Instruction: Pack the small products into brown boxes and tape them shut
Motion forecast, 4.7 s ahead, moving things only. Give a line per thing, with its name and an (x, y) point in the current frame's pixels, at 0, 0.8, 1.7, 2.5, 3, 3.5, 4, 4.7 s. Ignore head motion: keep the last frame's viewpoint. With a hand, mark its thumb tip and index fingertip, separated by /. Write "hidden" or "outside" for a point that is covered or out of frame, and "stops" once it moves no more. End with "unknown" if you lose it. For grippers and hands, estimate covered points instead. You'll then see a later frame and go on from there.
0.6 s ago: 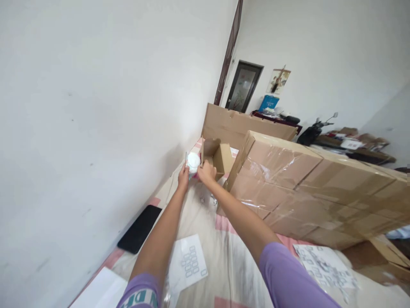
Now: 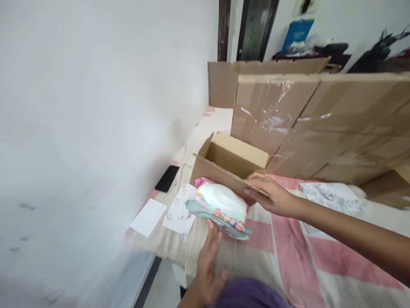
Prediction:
small brown cardboard box: (232, 169) (274, 211) (281, 231) (269, 205) (278, 210) (264, 206) (262, 210) (258, 210)
pink and teal wet wipes pack: (218, 209) (283, 263) hidden (276, 212) (280, 220) hidden hidden hidden
left hand: (224, 274)/(216, 234) (284, 305)/(289, 277) unknown
right hand: (245, 190)/(244, 198) (299, 246)/(282, 225) (291, 229)/(287, 227) (291, 228)/(289, 226) (297, 241)/(301, 217) (295, 222)/(298, 208) (294, 216)/(286, 212) (339, 216)/(325, 226)

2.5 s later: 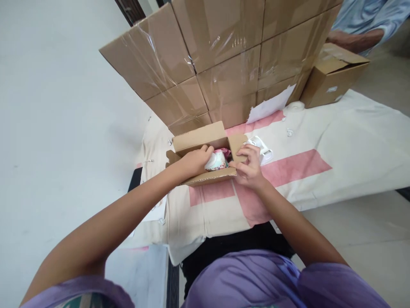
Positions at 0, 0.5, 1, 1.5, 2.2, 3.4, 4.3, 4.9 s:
small brown cardboard box: (206, 157) (203, 158) (202, 161) (202, 165) (205, 166) (204, 165) stops
pink and teal wet wipes pack: (218, 160) (207, 164) stops
left hand: (206, 167)/(211, 157) (193, 171)/(192, 153) (179, 170)/(167, 153) (183, 172)/(186, 163) (195, 178)/(192, 164) stops
right hand: (232, 167)/(228, 166) (229, 175)/(229, 153) (227, 161)/(229, 147) (223, 156)/(219, 156) (274, 135)/(269, 150) (256, 147)/(262, 148) (259, 149)/(274, 160) (261, 152)/(278, 160)

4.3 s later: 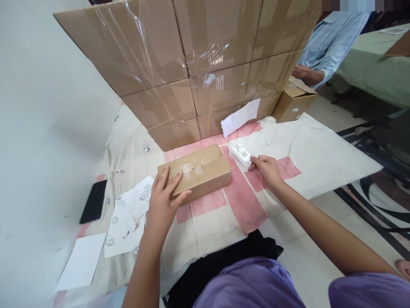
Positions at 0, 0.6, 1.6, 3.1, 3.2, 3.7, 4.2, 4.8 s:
strip of clear tape: hidden (252, 163) (248, 170) (199, 216) (202, 193) (199, 173) (198, 168) (197, 165)
left hand: (188, 190)/(181, 173) (188, 191)/(181, 173) (184, 189)/(180, 176) (178, 207)/(179, 211) (175, 189)/(178, 190) (191, 171)/(190, 171) (187, 165)/(187, 156) (184, 158)/(186, 163)
right hand: (249, 157)/(262, 166) (251, 160)/(265, 167) (247, 170)/(252, 182) (219, 214)/(221, 217) (224, 199)/(219, 190) (222, 166)/(218, 147) (222, 166)/(216, 148) (222, 167)/(213, 157)

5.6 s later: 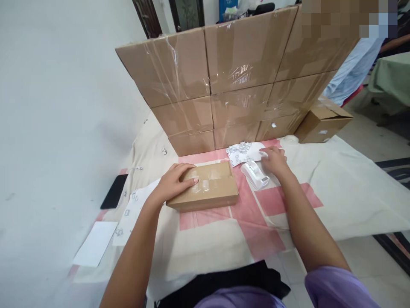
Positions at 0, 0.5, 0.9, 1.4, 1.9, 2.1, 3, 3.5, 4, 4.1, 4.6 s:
left hand: (197, 179)/(196, 170) (198, 179)/(196, 169) (198, 179)/(196, 169) (197, 180)/(195, 169) (197, 180)/(195, 169) (197, 179)/(196, 169) (204, 189)/(208, 189) (277, 198)/(282, 199) (280, 209)/(284, 210) (279, 208)/(282, 209) (218, 221)/(217, 221)
right hand: (264, 158)/(258, 153) (264, 162)/(257, 157) (270, 163)/(267, 160) (265, 156)/(259, 154) (255, 158)/(246, 157) (256, 160)/(248, 162) (252, 160)/(245, 160) (256, 159)/(247, 158) (261, 154)/(255, 152) (263, 153)/(257, 151) (253, 169)/(248, 173)

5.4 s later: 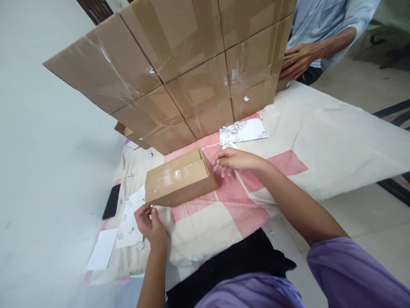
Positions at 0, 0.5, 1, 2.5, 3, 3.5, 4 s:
small brown cardboard box: (133, 136) (133, 136) (133, 136) (133, 136) (138, 125) (76, 128) (140, 187)
purple tissue pack: (131, 144) (131, 144) (131, 144) (131, 144) (130, 137) (65, 166) (22, 257)
left hand: (154, 208)/(148, 206) (156, 208)/(149, 205) (156, 207)/(148, 205) (116, 168)/(116, 167) (127, 138)/(130, 140) (84, 170)/(87, 167) (25, 284)/(53, 233)
right hand: (217, 166)/(214, 167) (217, 178)/(212, 174) (204, 197)/(202, 147) (161, 141)/(161, 139) (125, 137)/(136, 136) (97, 156)/(109, 156) (171, 196)/(172, 198)

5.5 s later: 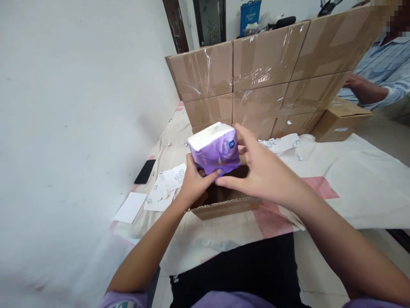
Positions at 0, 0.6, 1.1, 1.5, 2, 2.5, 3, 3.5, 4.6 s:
small brown cardboard box: (225, 195) (213, 195) (208, 193) (211, 195) (217, 195) (224, 196) stops
purple tissue pack: (215, 149) (217, 190) (203, 200) (210, 197) (210, 197) hidden hidden hidden hidden
left hand: (220, 171)/(203, 154) (176, 186)/(183, 197) (171, 190)/(182, 198) (176, 189)/(182, 174) (190, 182)/(189, 172) (212, 205)/(211, 188) (217, 209)/(212, 184) stops
right hand: (221, 174)/(231, 133) (227, 201)/(200, 175) (207, 199)/(197, 195) (272, 183)/(247, 179) (261, 191)/(254, 165) (251, 189)/(242, 172) (288, 166)/(284, 166) (272, 162)/(275, 168) (275, 165)/(280, 173)

